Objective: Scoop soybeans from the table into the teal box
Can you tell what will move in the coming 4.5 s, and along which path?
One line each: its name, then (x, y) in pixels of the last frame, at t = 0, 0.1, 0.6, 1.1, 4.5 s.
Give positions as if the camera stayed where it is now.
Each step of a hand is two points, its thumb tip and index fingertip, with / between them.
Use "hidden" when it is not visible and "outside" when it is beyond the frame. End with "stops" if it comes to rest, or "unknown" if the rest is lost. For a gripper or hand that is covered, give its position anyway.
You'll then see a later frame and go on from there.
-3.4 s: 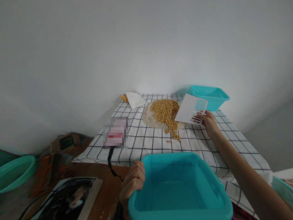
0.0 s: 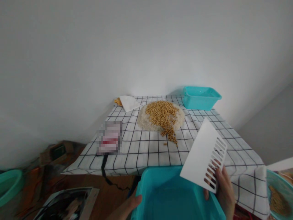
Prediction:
teal plastic box: (176, 199) (177, 200) (179, 199) (180, 198) (165, 195)
white slotted plastic scraper: (205, 156) (205, 157) (205, 140) (204, 125) (217, 138)
right hand: (214, 167)/(211, 160) (214, 167)/(210, 160) (216, 146)/(215, 142) (207, 133)/(209, 128) (180, 121)/(177, 120)

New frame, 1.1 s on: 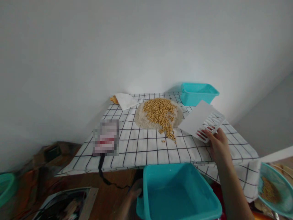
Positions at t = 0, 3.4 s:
teal plastic box: (179, 193) (164, 191)
white slotted plastic scraper: (202, 122) (214, 134)
left hand: (141, 184)/(150, 176) (136, 198)/(136, 182)
right hand: (204, 129)/(206, 124) (178, 117)/(175, 117)

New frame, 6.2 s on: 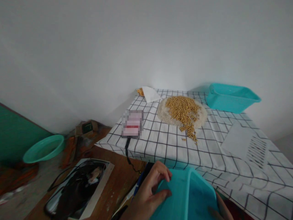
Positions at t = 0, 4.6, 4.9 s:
teal plastic box: (187, 197) (191, 201) (192, 200)
left hand: (171, 193)/(169, 186) (173, 209)/(176, 172) (175, 208)/(179, 168)

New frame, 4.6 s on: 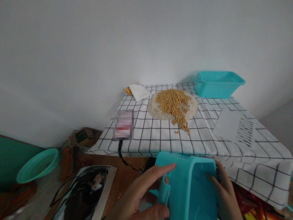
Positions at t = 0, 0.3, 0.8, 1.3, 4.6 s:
teal box latch handle: (164, 192) (163, 190) (168, 198) (165, 205) hidden
left hand: (165, 204)/(168, 167) (164, 204)/(168, 164) (171, 207)/(176, 163) (171, 206)/(172, 166) unknown
right hand: (209, 173)/(211, 162) (208, 174)/(211, 163) (208, 174)/(211, 163) (208, 172)/(210, 162) (209, 178)/(213, 168)

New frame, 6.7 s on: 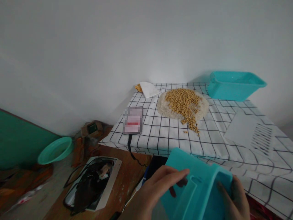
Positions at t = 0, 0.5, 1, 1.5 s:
teal plastic box: (198, 188) (198, 189) (197, 190) (189, 188)
teal box latch handle: (187, 197) (178, 196) (158, 186) (158, 176)
left hand: outside/(190, 174) outside/(174, 183) (167, 189)/(161, 179) (162, 179)/(162, 180)

